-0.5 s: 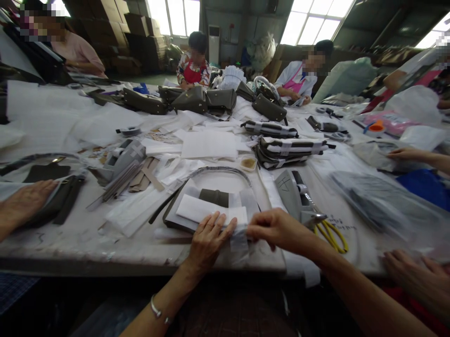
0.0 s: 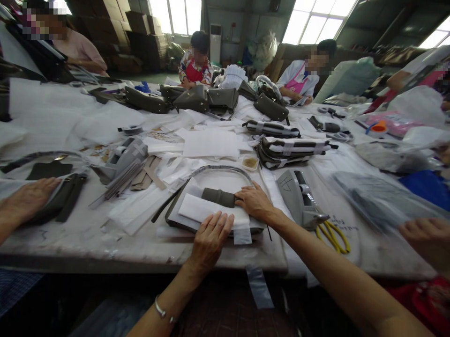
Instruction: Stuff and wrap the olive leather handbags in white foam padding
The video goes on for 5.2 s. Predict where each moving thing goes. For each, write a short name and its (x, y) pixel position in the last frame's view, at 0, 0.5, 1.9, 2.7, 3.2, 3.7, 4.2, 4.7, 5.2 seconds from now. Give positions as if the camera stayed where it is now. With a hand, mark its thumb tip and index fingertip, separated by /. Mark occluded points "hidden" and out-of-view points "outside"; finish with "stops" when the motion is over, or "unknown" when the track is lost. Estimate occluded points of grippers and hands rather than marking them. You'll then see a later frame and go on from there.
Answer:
translucent white wrapping strip: (242, 225) (242, 230) hidden (245, 209) (249, 256) (243, 262) (247, 261) (243, 249) (243, 246)
right hand: (236, 201)/(235, 200) (242, 242)/(236, 221) unknown

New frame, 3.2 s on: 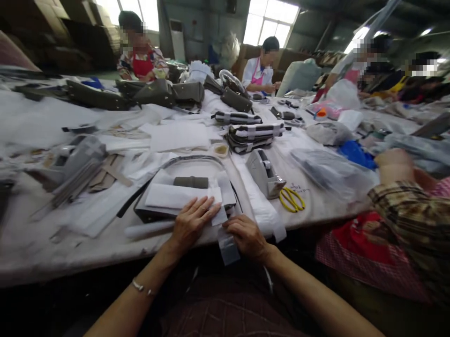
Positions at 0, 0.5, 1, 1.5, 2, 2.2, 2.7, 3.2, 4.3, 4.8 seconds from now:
translucent white wrapping strip: (223, 227) (217, 233) (214, 224) (215, 221) (214, 218) (217, 219) (220, 233) (215, 197) hidden hidden
left hand: (207, 213)/(221, 204) (208, 214)/(221, 206) (208, 213)/(217, 210) (206, 212)/(213, 206) (204, 216)/(214, 212) stops
right hand: (234, 231)/(226, 234) (227, 247)/(219, 248) (218, 257)/(209, 241) (216, 212)/(207, 215) (218, 223)/(211, 216) (218, 216)/(211, 216) (236, 247)/(222, 243) (214, 201)/(216, 204) unknown

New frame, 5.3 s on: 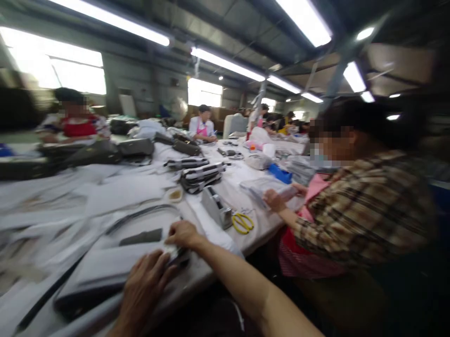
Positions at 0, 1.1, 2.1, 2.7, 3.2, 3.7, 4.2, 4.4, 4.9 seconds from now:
translucent white wrapping strip: (171, 251) (172, 241) (174, 245) stops
piece of clear tape: hidden hidden (220, 202) (227, 216) (161, 241) (163, 244) (165, 243) (165, 243) hidden
right hand: (163, 246)/(169, 242) (164, 237)/(169, 235) (220, 202)/(221, 205) (228, 219)/(233, 223) (168, 243)/(169, 243) (158, 248)/(159, 237) (166, 233)/(163, 225) (164, 232)/(164, 233) (141, 278)/(134, 260)

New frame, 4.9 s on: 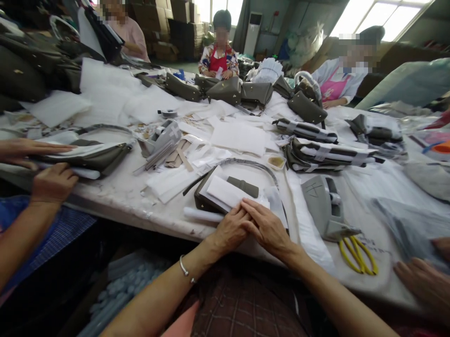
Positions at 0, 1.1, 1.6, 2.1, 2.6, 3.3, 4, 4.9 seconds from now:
olive leather handbag with foam padding: (236, 198) (248, 197) (249, 197) (248, 193) (244, 197) (240, 199) stops
translucent white wrapping strip: hidden hidden hidden hidden hidden (304, 235) (268, 223) (229, 241)
left hand: (255, 227)/(260, 214) (218, 214)/(225, 206) (222, 218)/(226, 207) (219, 213)/(228, 203) (222, 213)/(230, 202) (218, 215)/(224, 204) stops
right hand: (244, 221)/(241, 202) (236, 214)/(225, 201) (236, 215)/(226, 203) (233, 210)/(228, 198) (233, 215)/(230, 203) (302, 233)/(306, 237) (281, 218)/(279, 227) (240, 203)/(243, 205)

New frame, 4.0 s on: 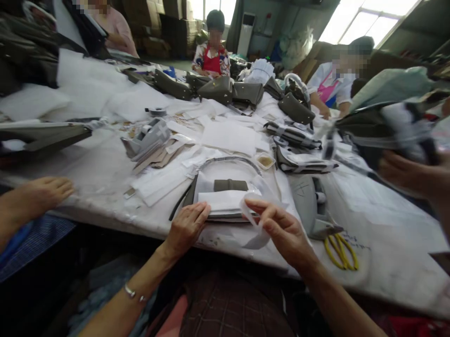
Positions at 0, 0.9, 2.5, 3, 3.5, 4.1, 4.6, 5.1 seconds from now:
olive leather handbag with foam padding: (231, 200) (231, 200) (234, 194) (231, 190) (235, 184) (244, 197) stops
translucent white wrapping strip: (253, 225) (217, 243) (199, 209) (204, 208) (209, 206) (211, 243) (210, 222) (211, 209)
left hand: (204, 218)/(210, 208) (201, 218)/(210, 209) (180, 217)/(184, 201) (182, 217)/(182, 200) (200, 211)/(201, 198) (216, 213)/(223, 206) (216, 212)/(224, 201) (216, 210)/(223, 201)
right hand: (265, 220)/(263, 229) (228, 204)/(231, 206) (206, 172)/(201, 167) unknown

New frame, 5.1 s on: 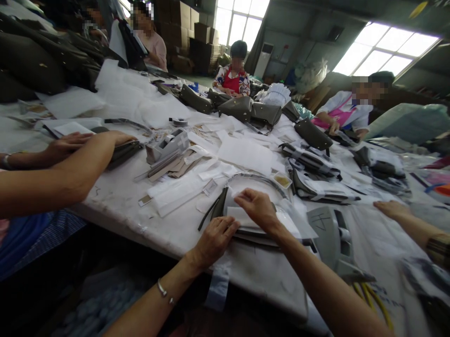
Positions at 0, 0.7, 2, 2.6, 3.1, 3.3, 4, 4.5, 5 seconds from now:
translucent white wrapping strip: (226, 229) (228, 247) (240, 268) (246, 254) (235, 279) (237, 281) (243, 277) (244, 230) (239, 223)
left hand: (232, 232)/(240, 223) (236, 235)/(241, 225) (231, 237)/(245, 231) (234, 236)/(241, 237) (238, 241)/(241, 241) (239, 240)/(241, 241) (239, 241)/(241, 239) (235, 243)/(240, 242) (234, 228)/(235, 236)
right hand: (236, 198)/(238, 201) (240, 240)/(236, 247) (251, 273)/(239, 274) (254, 260)/(241, 248) (245, 293)/(231, 298) (247, 283)/(236, 289) (253, 282)/(243, 293) (246, 233)/(245, 236) (240, 215)/(240, 218)

